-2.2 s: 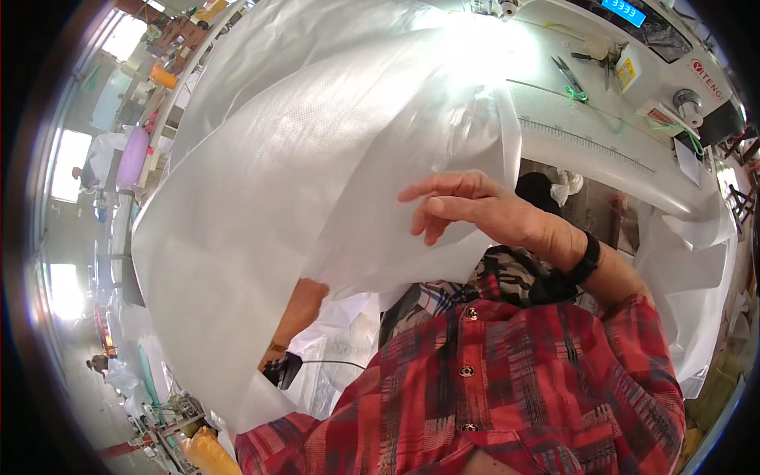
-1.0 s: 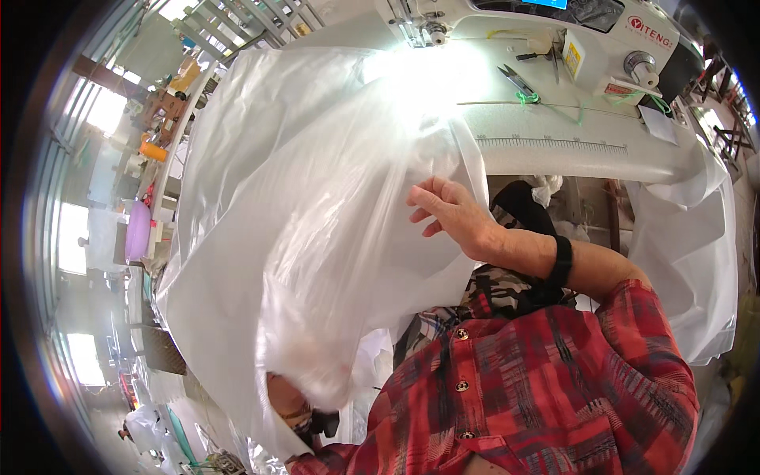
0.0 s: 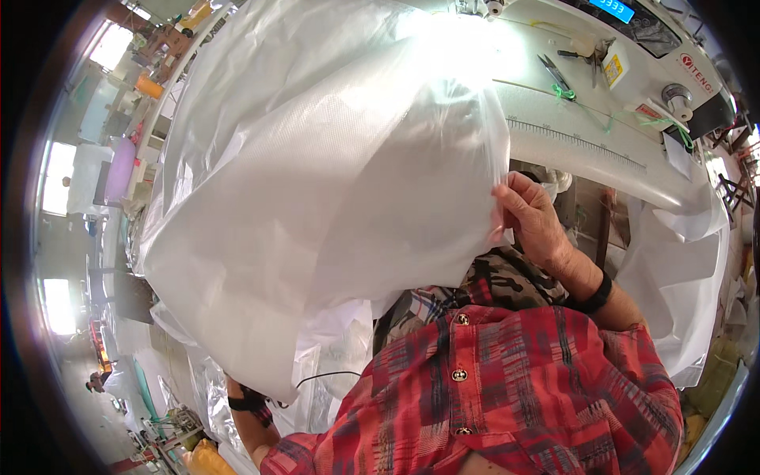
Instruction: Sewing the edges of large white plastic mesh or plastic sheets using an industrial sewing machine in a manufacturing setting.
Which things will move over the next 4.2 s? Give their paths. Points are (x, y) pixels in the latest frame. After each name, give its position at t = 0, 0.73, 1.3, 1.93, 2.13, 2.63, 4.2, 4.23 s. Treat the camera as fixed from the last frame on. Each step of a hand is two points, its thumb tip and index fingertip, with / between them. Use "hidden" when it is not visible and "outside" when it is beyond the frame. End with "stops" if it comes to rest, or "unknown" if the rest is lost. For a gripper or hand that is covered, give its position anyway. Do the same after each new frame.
large white plastic sheet: (321, 172) (335, 136) (315, 147) (330, 137) (334, 155) (345, 140) (337, 145) (338, 144)
left hand: (285, 343)/(268, 319) (371, 203)/(363, 149) (337, 139)/(324, 104) (406, 139)/(403, 149) (436, 177)/(434, 173) (429, 175)/(441, 179) (424, 166)/(424, 172) (425, 166)/(425, 173)
right hand: (496, 187)/(490, 197) (485, 179)/(477, 190) (474, 181)/(468, 194) (473, 180)/(465, 191) (458, 211)/(459, 220) (430, 240)/(442, 224) (422, 182)/(416, 196) (417, 180)/(414, 194)

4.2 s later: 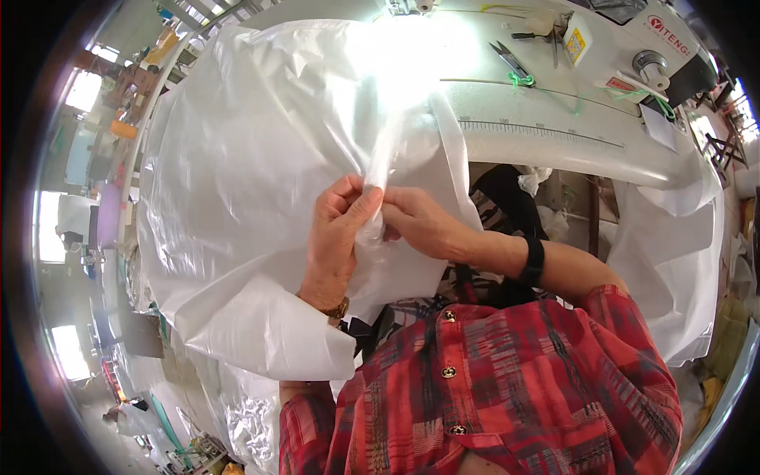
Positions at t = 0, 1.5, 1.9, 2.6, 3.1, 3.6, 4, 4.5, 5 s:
large white plastic sheet: (291, 178) (267, 188) (279, 165) (253, 166) (259, 183) (254, 193) (259, 206) (265, 211) (266, 213)
left hand: (378, 189)/(380, 194) (391, 186)/(399, 188) (362, 169)/(365, 172) (355, 206)/(358, 202) (364, 215)/(366, 206) (366, 210)/(368, 203) (370, 207)/(370, 199) (371, 214)/(371, 171) (375, 184)/(367, 179)
right hand: (375, 201)/(377, 213) (385, 235)/(400, 226) (410, 164)/(418, 148) (307, 222)/(298, 226) (421, 66)/(424, 65) (413, 107)/(399, 105) (419, 65)/(406, 60) (405, 63)/(410, 61) (414, 69)/(410, 67)

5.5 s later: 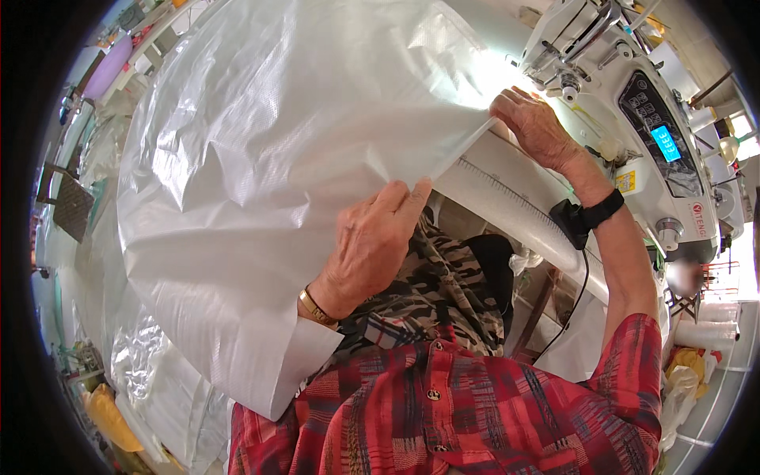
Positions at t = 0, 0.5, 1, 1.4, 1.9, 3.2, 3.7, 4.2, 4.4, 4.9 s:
large white plastic sheet: (285, 172) (312, 163) (311, 150) (317, 143) (312, 134) (333, 94) (318, 127) (349, 166) (353, 155) (346, 153)
left hand: (406, 211)/(420, 189) (476, 247)/(488, 232) (453, 242)/(467, 224) (458, 227)/(470, 209) (455, 219)/(461, 215) (496, 153)/(501, 126) (350, 131)/(334, 85) (342, 128)/(332, 86) (352, 125)/(347, 88) (372, 105)/(348, 88)
right hand: (498, 114)/(499, 111) (499, 122)/(506, 105) (499, 132)/(520, 120) (494, 132)/(512, 133) (497, 151)/(510, 133) (499, 132)/(504, 105) (405, 253)/(400, 239) (490, 335)/(505, 328) (512, 315)/(518, 314) (428, 165)/(419, 161)

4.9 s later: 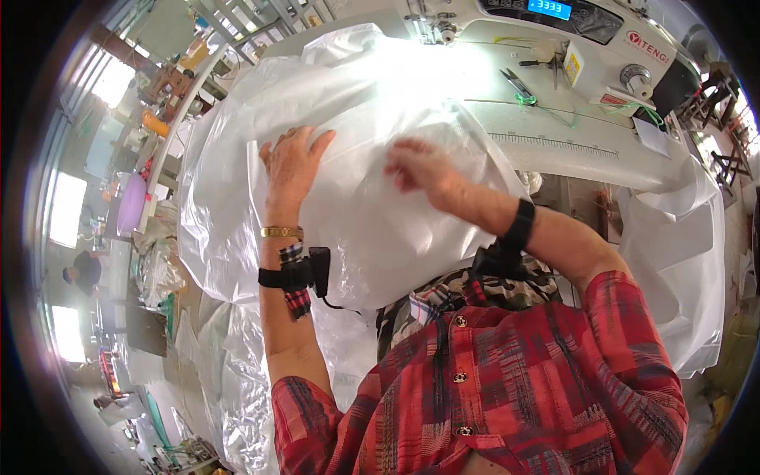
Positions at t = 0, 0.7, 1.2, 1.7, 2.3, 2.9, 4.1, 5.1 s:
large white plastic sheet: (332, 178) (352, 172) (342, 195) (346, 220) (347, 209) (356, 198) (352, 204) (347, 208)
left hand: (331, 137)/(313, 135) (365, 171)/(339, 172) (380, 225)/(360, 208) (365, 297)/(353, 278) (274, 344)/(268, 340) (396, 198)/(378, 190) (441, 230)/(428, 234) (435, 231)/(436, 241)
right hand: (392, 155)/(388, 156) (388, 224)/(382, 226) (439, 243)/(438, 252) (463, 226)/(454, 189) (474, 229)/(473, 248) (446, 250)/(426, 218) (458, 245)/(468, 242) (444, 223)/(444, 235)

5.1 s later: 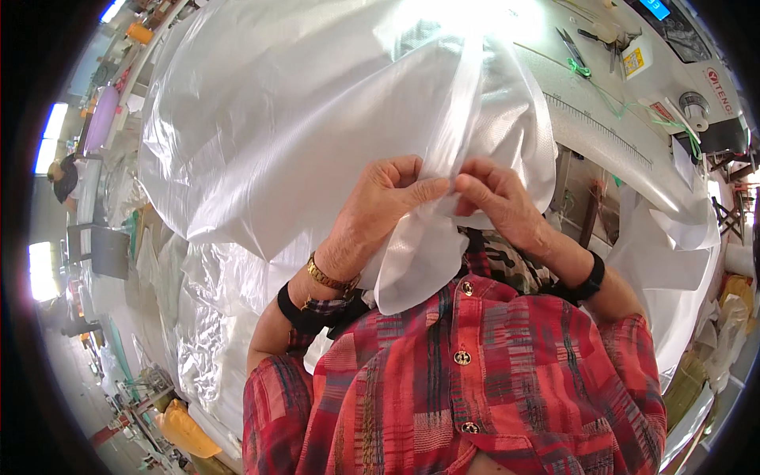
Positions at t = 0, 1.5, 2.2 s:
large white plastic sheet: (338, 131) (325, 106) (316, 52)
left hand: (447, 183)/(443, 195) (455, 187)/(445, 183) (351, 89)/(347, 95)
right hand: (458, 175)/(450, 188) (461, 225)/(474, 220) (353, 162)/(349, 144)

